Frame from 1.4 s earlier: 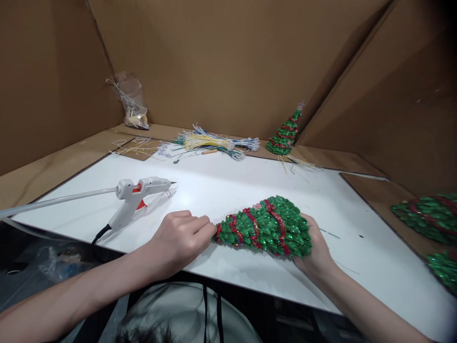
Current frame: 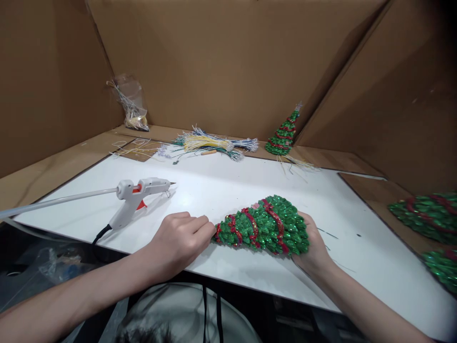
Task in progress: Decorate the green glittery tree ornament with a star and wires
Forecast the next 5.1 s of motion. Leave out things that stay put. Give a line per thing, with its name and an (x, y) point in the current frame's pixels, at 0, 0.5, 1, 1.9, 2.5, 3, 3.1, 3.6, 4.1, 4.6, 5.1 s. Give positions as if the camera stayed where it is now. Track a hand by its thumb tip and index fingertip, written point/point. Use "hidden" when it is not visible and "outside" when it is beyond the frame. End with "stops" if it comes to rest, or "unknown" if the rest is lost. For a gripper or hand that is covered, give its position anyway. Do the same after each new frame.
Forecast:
left hand: (207, 230)/(206, 237) (209, 231)/(204, 238) (211, 229)/(205, 237) (211, 229)/(205, 236) (211, 228)/(204, 235) (204, 234)/(215, 228) (201, 239)/(215, 230) (198, 246)/(217, 231) stops
right hand: (277, 225)/(284, 227) (278, 224)/(282, 226) (277, 224)/(284, 229) (279, 227)/(281, 228) (278, 228)/(280, 230) (278, 230)/(278, 228) (278, 229)/(277, 228) (278, 230)/(281, 230) (278, 229)/(280, 229) (278, 228)/(273, 222) (277, 226)/(279, 226)

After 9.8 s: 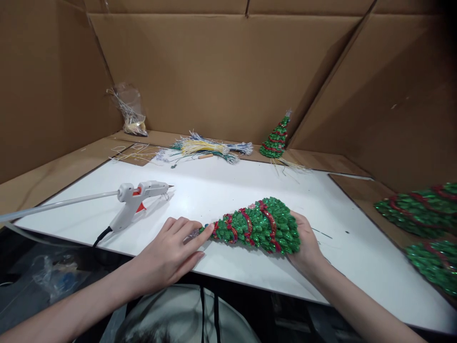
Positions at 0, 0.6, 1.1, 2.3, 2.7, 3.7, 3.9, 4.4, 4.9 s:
left hand: (199, 251)/(215, 229) (199, 251)/(215, 229) (198, 252)/(213, 227) (198, 251)/(215, 229) (198, 252)/(215, 230) (198, 251)/(215, 229) (198, 250)/(213, 228) (198, 251)/(215, 230) (174, 244)/(192, 229)

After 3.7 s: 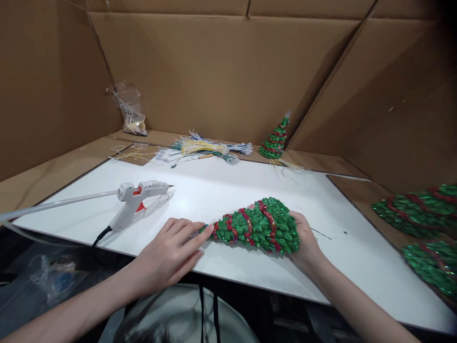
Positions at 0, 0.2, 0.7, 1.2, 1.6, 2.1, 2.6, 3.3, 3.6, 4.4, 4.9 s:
white hot glue gun: (136, 196) (136, 196) (136, 196) (136, 196) (136, 196) (136, 195) (150, 223) (170, 226) (173, 224) stops
left hand: (198, 251)/(215, 229) (198, 250)/(213, 228) (198, 251)/(215, 230) (174, 244)/(192, 229) (115, 216)/(116, 204) (146, 206)/(142, 205) (146, 240)/(154, 246) (163, 243)/(170, 248) (169, 239)/(170, 246) (167, 241)/(162, 252) (168, 239)/(163, 250)
right hand: (269, 223)/(271, 225) (268, 224)/(269, 225) (269, 223)/(269, 223) (268, 228)/(272, 229) (263, 226)/(273, 227) (258, 225)/(276, 225) (257, 221)/(274, 221) (257, 220)/(274, 222) (256, 220)/(274, 222) (257, 223)/(275, 222) (259, 225)/(276, 223)

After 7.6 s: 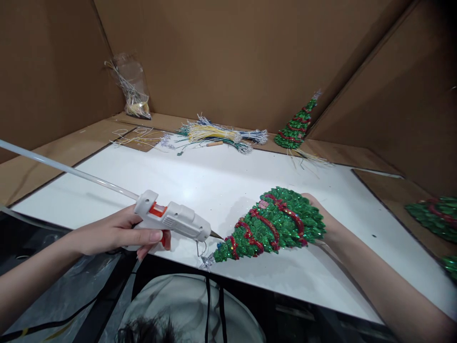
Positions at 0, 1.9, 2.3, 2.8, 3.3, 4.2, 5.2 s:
white hot glue gun: (164, 219) (128, 192) stops
left hand: (163, 236)/(166, 246) (131, 259)/(141, 257) (206, 252)/(223, 245) (213, 237)/(216, 231) (218, 236)/(216, 238) (217, 237)/(215, 240) (219, 235)/(211, 243)
right hand: (279, 220)/(296, 228) (283, 235)/(289, 236) (285, 234)/(281, 230) (287, 236)/(306, 237) (287, 236)/(292, 234) (284, 232)/(293, 238) (284, 235)/(296, 241)

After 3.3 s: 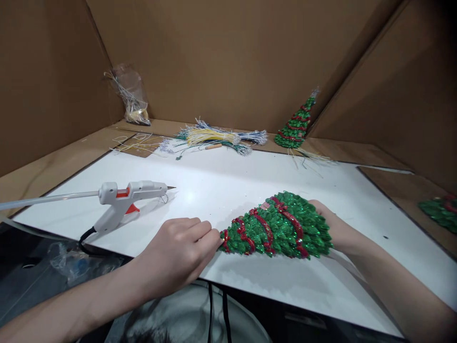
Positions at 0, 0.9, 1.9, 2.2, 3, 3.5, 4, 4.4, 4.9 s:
left hand: (216, 242)/(214, 245) (215, 244)/(214, 247) (217, 242)/(210, 251) (215, 242)/(207, 251) (218, 241)/(208, 251) (218, 242)/(208, 251) (217, 241)/(209, 251) (217, 240)/(209, 249) (220, 231)/(211, 241)
right hand: (288, 242)/(294, 239) (285, 237)/(295, 243) (285, 240)/(299, 246) (284, 239)/(295, 245) (279, 233)/(290, 236) (283, 234)/(294, 234) stops

